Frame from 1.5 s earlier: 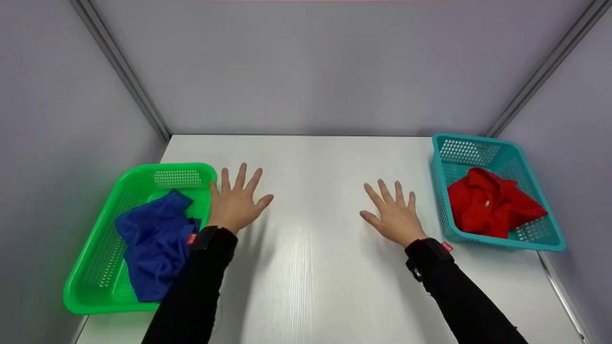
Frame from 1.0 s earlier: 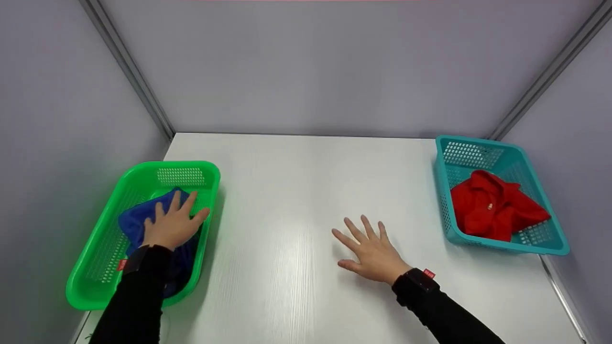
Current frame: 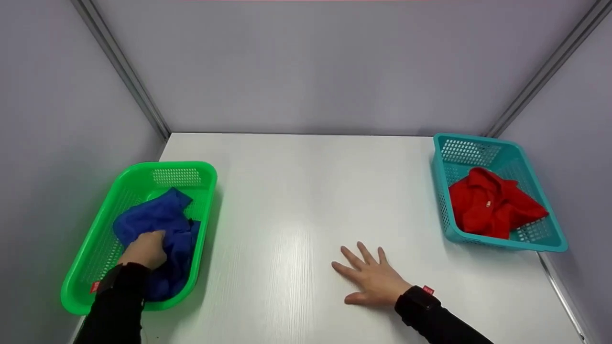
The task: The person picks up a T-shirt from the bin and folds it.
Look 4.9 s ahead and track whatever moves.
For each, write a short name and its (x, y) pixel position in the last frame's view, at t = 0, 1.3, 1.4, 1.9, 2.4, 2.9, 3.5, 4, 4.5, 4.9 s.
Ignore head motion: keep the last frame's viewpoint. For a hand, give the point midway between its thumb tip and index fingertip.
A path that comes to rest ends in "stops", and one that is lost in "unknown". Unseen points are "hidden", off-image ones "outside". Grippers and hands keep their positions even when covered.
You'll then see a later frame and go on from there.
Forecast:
blue T-shirt: (159, 237) (301, 210) (302, 216) (301, 236) (318, 218) (330, 214) (320, 244) (323, 233) (328, 252) (332, 243)
left hand: (159, 248) (288, 165) (294, 178) (318, 212) (292, 195) (296, 175) (337, 197) (322, 241) (287, 266) (287, 256)

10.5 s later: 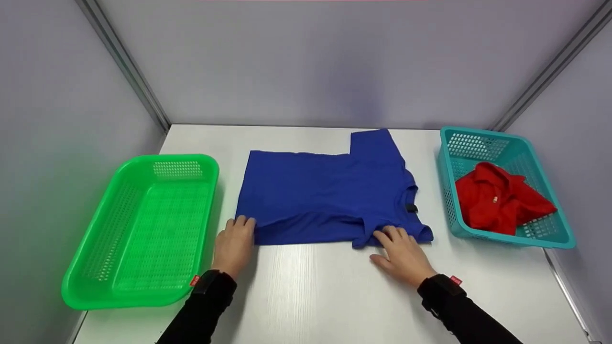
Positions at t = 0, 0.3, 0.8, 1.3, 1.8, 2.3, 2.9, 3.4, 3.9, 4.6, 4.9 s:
blue T-shirt: (330, 196) (330, 196) (330, 196) (331, 199) (331, 196) (333, 196) (333, 210) (334, 209) (334, 209) (334, 223) (333, 228)
left hand: (248, 231) (248, 230) (252, 235) (251, 247) (247, 240) (244, 233) (246, 251) (247, 224) (246, 221) (258, 240) (259, 244)
right hand: (373, 244) (381, 241) (410, 236) (388, 259) (427, 232) (448, 219) (437, 235) (420, 199) (408, 212) (396, 234) (396, 235)

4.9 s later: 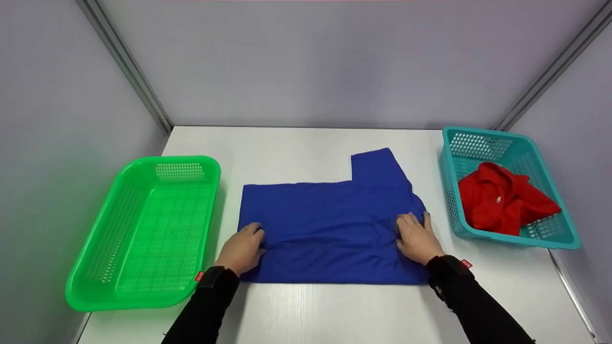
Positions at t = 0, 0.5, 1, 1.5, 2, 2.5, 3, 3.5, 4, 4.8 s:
blue T-shirt: (335, 229) (336, 242) (336, 248) (340, 253) (341, 258) (342, 256) (340, 242) (339, 238) (337, 256) (339, 245)
left hand: (261, 245) (260, 247) (260, 245) (257, 249) (266, 243) (256, 230) (253, 203) (251, 198) (243, 232) (279, 264)
right hand: (398, 236) (397, 237) (395, 229) (393, 223) (403, 221) (397, 211) (415, 167) (417, 172) (420, 245) (394, 235)

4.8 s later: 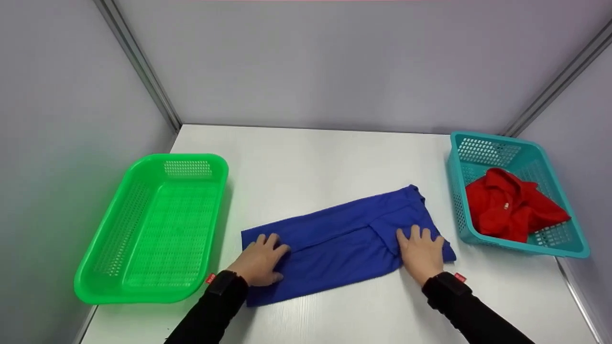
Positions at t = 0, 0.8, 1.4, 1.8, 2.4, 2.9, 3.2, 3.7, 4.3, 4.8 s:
blue T-shirt: (344, 247) (339, 222) (344, 215) (348, 203) (348, 197) (348, 195) (349, 198) (346, 233) (345, 225) (344, 224)
left hand: (284, 264) (328, 277) (317, 270) (320, 266) (324, 258) (323, 256) (325, 261) (324, 271) (317, 218) (306, 257)

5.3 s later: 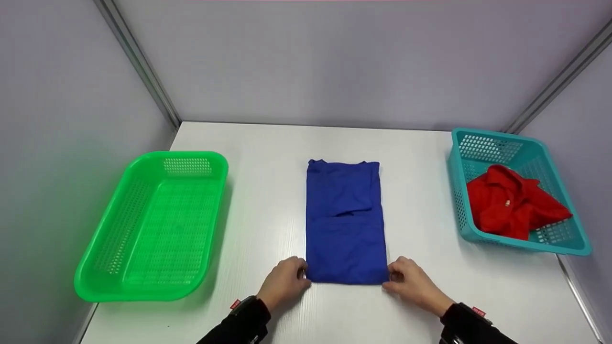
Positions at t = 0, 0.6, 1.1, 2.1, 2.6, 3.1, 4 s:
blue T-shirt: (345, 223) (345, 223) (342, 248) (337, 246) stops
left hand: (304, 280) (306, 250) (302, 224) (295, 215) (297, 232) (297, 244) (296, 279)
right hand: (384, 282) (398, 252) (388, 227) (374, 215) (372, 234) (373, 248) (381, 281)

